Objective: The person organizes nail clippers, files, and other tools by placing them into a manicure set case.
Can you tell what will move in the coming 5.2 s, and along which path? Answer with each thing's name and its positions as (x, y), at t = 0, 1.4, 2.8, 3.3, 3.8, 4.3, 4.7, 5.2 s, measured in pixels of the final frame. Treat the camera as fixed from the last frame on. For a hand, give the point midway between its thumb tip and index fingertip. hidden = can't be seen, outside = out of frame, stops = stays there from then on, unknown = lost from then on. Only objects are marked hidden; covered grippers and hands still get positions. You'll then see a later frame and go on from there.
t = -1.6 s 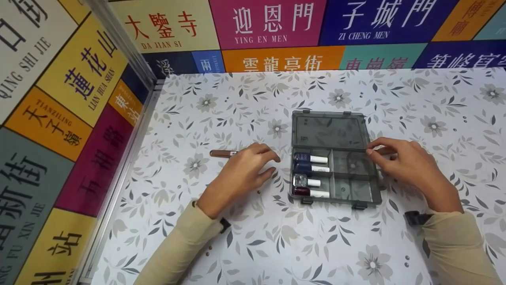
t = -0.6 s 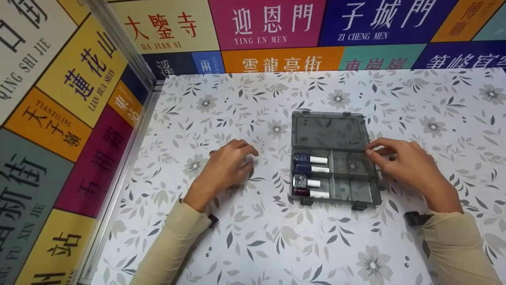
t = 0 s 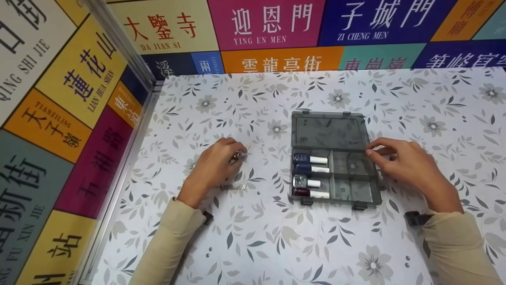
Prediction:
brown metal nail clipper: (235, 157) (231, 155) (245, 150) (255, 150) (271, 149) (282, 150) (295, 151) (311, 152)
left hand: (247, 153) (237, 154) (250, 149) (257, 149) (272, 145) (284, 146) (295, 146) (309, 147)

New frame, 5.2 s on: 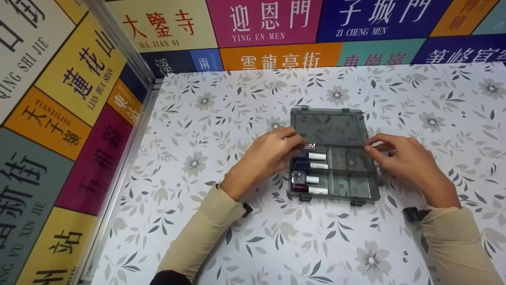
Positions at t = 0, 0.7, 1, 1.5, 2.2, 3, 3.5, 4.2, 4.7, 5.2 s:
brown metal nail clipper: (307, 146) (330, 149) (337, 151) (349, 157) (358, 160) (363, 163) (360, 165) (351, 167) stops
left hand: (308, 143) (330, 146) (337, 149) (349, 155) (358, 157) (363, 159) (365, 159) (354, 155) (345, 155) (325, 153)

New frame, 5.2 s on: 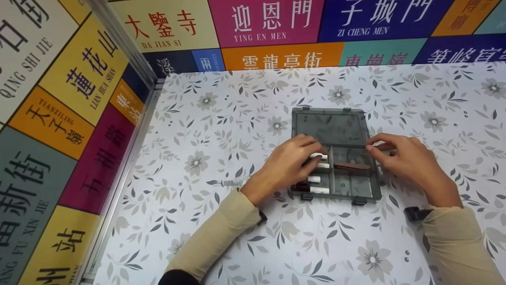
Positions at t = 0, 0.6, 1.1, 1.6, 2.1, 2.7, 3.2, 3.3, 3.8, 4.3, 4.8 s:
left hand: (326, 152) (314, 154) (299, 159) (279, 156) (262, 159) (248, 171) (247, 174) (247, 174) (245, 172) (250, 167) (259, 163)

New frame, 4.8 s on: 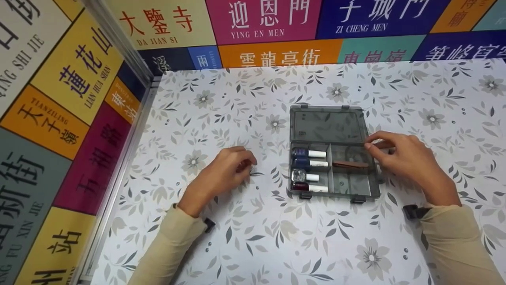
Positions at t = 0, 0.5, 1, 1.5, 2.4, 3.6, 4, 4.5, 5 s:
left hand: (257, 162) (269, 159) (283, 159) (299, 159) (319, 162) (339, 170) (340, 169) (328, 168) (310, 164)

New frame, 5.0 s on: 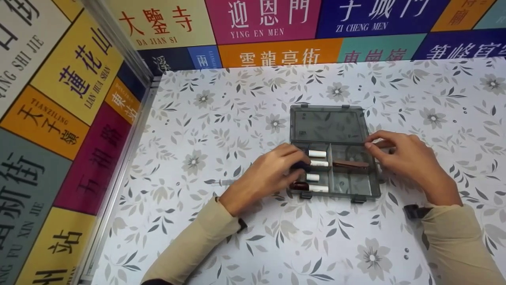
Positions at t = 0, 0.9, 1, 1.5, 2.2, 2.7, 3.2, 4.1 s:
left hand: (310, 164) (293, 165) (292, 165) (283, 169) (272, 176) (261, 176) (251, 178) (262, 173)

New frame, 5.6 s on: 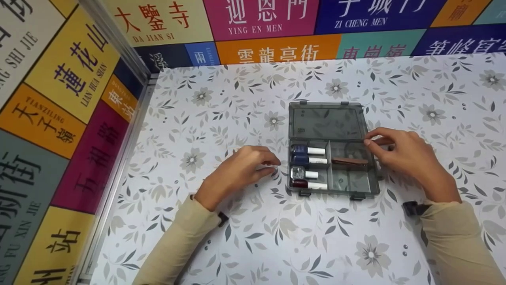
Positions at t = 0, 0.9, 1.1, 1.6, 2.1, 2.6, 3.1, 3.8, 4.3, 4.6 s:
left hand: (282, 164) (299, 167) (303, 167) (314, 168) (323, 171) (329, 173) (340, 175) (346, 178) (345, 178) (340, 179)

